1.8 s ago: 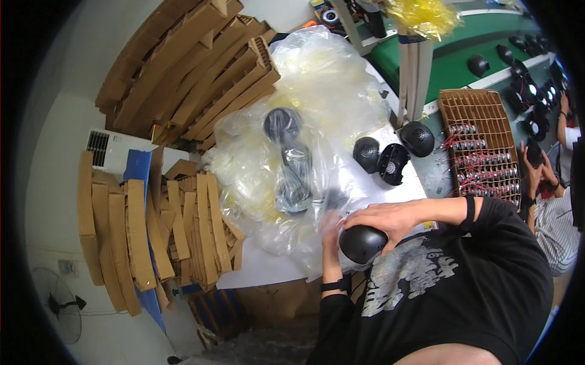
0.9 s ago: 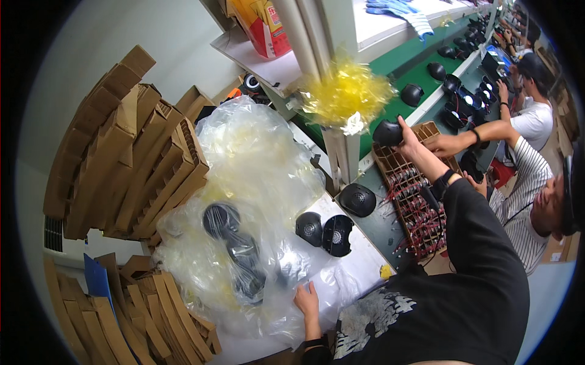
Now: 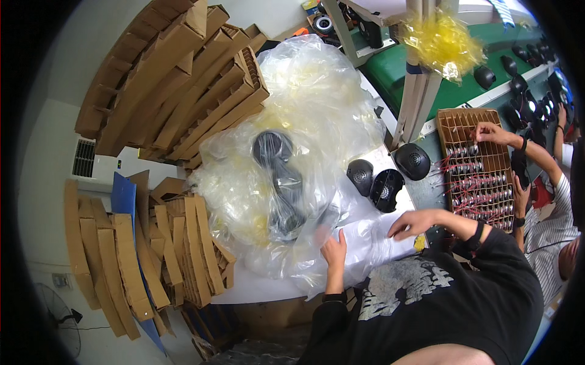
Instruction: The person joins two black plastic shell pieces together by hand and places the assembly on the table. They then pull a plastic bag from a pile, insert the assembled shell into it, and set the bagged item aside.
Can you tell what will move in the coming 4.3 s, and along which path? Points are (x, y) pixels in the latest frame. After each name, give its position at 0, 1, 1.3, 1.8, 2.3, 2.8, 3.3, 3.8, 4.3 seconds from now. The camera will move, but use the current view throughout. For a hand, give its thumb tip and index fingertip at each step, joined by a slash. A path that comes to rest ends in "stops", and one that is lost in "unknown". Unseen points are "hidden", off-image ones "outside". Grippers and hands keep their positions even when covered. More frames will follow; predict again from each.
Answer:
black plastic half shell: (327, 220) (339, 227) (338, 227) (341, 231) (346, 236) (316, 243) (307, 260) (284, 262) (290, 258)
clear plastic bag: (306, 210) (317, 214) (316, 214) (318, 217) (324, 213) (317, 210) (308, 209) (309, 210) (297, 207)
left hand: (341, 230)/(327, 228) (353, 244)/(348, 237) (354, 247)/(347, 243) (348, 248)/(342, 240) (347, 243)/(343, 234) (296, 240)/(303, 244) (278, 268)/(291, 261) (259, 276)/(263, 260) (264, 268)/(270, 254)
right hand: (396, 240)/(391, 236) (343, 241)/(351, 224) (354, 240)/(353, 235) (362, 254)/(357, 252) (364, 237)/(360, 235) (356, 230)/(355, 225) (345, 227)/(347, 211) (339, 229)/(343, 217) (316, 249)/(310, 238)

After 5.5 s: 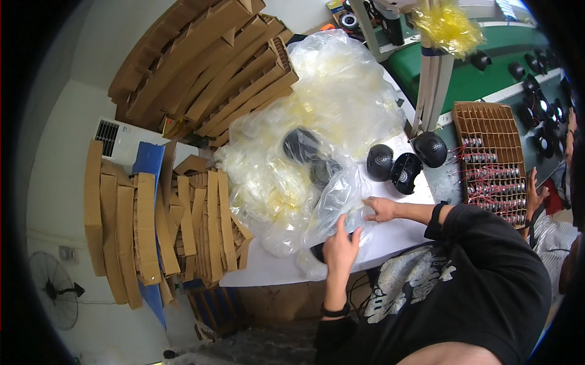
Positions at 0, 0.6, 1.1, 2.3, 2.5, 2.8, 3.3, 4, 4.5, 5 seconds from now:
black plastic half shell: (322, 251) (348, 232) (358, 231) (416, 145) (472, 126) (439, 166) (438, 155) stops
clear plastic bag: (336, 196) (345, 185) (343, 184) (351, 190) (346, 193) (347, 198) (348, 198) (351, 196) (348, 191) (346, 191)
left hand: (359, 231)/(342, 217) (329, 214)/(333, 208) (347, 209)/(342, 201) (348, 210)/(362, 202) (365, 224)/(370, 219) (363, 253)/(359, 251) (367, 231)/(363, 216) (374, 267)/(382, 256) (324, 224)/(328, 212) (328, 223)/(332, 216)
right hand: (366, 219)/(363, 200) (389, 202)/(384, 203) (389, 219)/(382, 214) (429, 186)/(433, 161) (463, 138)/(466, 136) (440, 178)/(444, 176) (406, 206)/(399, 185) (407, 235)/(403, 226) (348, 217)/(337, 212) (340, 226)/(343, 217)

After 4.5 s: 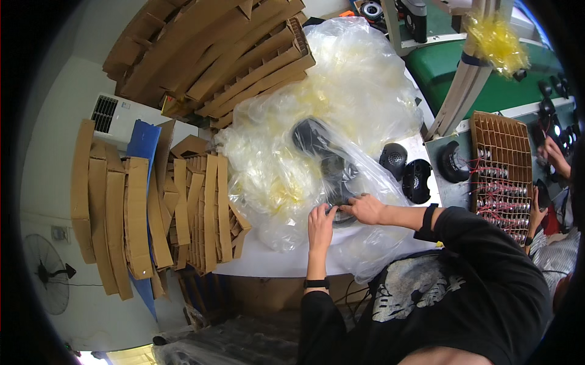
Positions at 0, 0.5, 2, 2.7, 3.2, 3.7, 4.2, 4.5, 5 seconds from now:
black plastic half shell: (340, 203) (339, 198) (334, 209) (333, 205) (337, 209) (341, 207) (344, 205) (335, 206) (327, 208)
left hand: (328, 219)/(334, 207) (332, 218)/(337, 211) (325, 219)/(319, 213) (320, 218)/(312, 211) (353, 232)/(345, 219) (337, 219)/(338, 215) (339, 204)/(340, 201) (325, 210)/(334, 209) (311, 211)/(319, 212)
right hand: (354, 214)/(343, 208) (344, 222)/(348, 213) (343, 228)/(341, 221) (340, 224)/(336, 218) (350, 224)/(342, 215) (364, 217)/(353, 212) (366, 215)/(354, 206) (363, 211)/(357, 202) (356, 209)/(352, 206)

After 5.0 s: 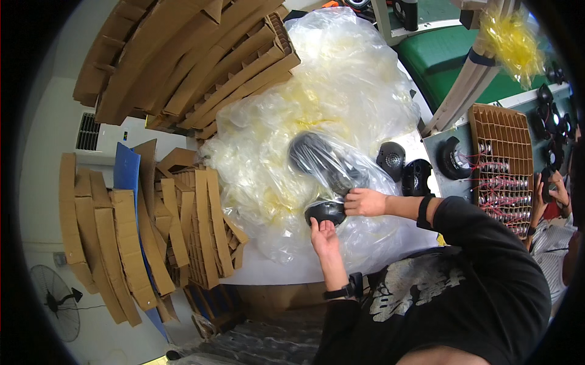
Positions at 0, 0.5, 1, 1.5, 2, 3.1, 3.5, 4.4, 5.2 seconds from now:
black plastic half shell: (325, 213) (323, 209) (320, 207) (319, 210) (312, 208) (322, 198) (326, 203) (320, 203) (314, 189)
clear plastic bag: (349, 182) (352, 185) (350, 187) (346, 191) (345, 193) (337, 191) (342, 189) (342, 189) (335, 189)
left hand: (310, 217)/(318, 217) (309, 210)/(317, 210) (332, 230)/(328, 220) (332, 238)/(332, 232) (325, 238)/(325, 233) (328, 232)/(321, 225) (311, 205)/(303, 214) (300, 207)/(303, 215) (302, 205)/(302, 213)
right hand: (357, 214)/(352, 211) (355, 212)/(351, 209) (352, 223)/(346, 214) (350, 219)/(348, 215) (326, 227)/(321, 216) (319, 199)/(327, 201) (328, 201)/(332, 206) (324, 203)/(326, 206) (315, 188)/(316, 196)

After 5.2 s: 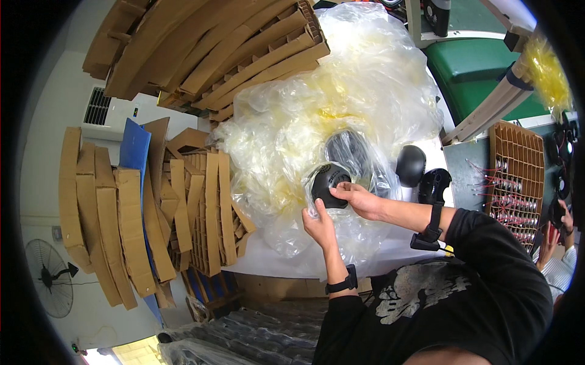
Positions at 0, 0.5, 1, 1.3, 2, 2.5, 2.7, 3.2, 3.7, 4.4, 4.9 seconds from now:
black plastic half shell: (331, 185) (325, 186) (329, 183) (326, 184) (372, 215) (416, 225) (412, 220) (410, 264) (408, 249) (437, 257) (407, 231)
clear plastic bag: (352, 187) (344, 198) (343, 199) (338, 198) (334, 193) (329, 189) (328, 191) (330, 202) stops
left hand: (317, 200)/(314, 209) (306, 209)/(309, 215) (325, 213)/(312, 215) (325, 203)/(311, 200) (294, 195)/(297, 193) (293, 198)/(285, 194) (307, 211)/(281, 202) (363, 253)/(383, 217) (349, 249)/(381, 222) (415, 248)/(434, 231) (388, 224)/(382, 208)
right hand: (332, 185)/(332, 192) (320, 176)/(318, 178) (325, 166)/(324, 174) (329, 167)/(321, 176) (367, 218)/(374, 214) (416, 227)/(427, 221) (426, 225)/(429, 217) (425, 303)/(429, 277) (422, 282)/(425, 267) (448, 202)/(434, 221) (437, 249)/(429, 241)

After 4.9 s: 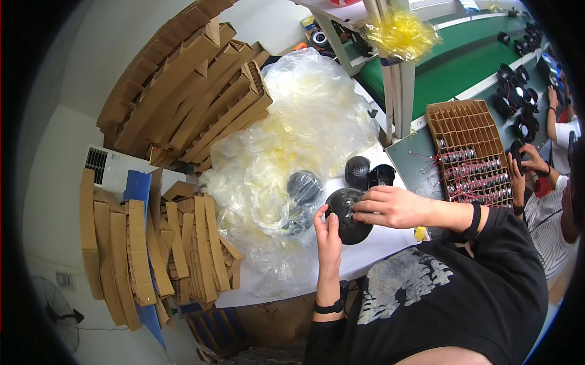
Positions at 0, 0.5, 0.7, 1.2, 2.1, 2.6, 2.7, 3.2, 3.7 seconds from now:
black plastic half shell: (348, 215) (354, 225) (357, 223) (358, 215) (301, 198) (340, 231) (358, 243) (393, 188) (408, 141)
black plastic half shell: hidden hidden hidden hidden hidden hidden hidden (352, 238) (375, 250)
left hand: (331, 215)/(327, 206) (345, 220)/(336, 209) (348, 222)/(337, 208) (344, 206)/(332, 196) (304, 205)/(278, 192) (311, 231)/(315, 207) (326, 232)/(339, 211) (313, 223)/(329, 237) (349, 221)/(352, 239)
right hand: (374, 220)/(360, 213) (374, 227)/(370, 220) (367, 209)/(367, 204) (366, 231)/(369, 216) (507, 86)/(502, 88) (402, 146)/(420, 91) (387, 246)/(360, 201) (406, 168)/(390, 171) (424, 127)/(412, 127)

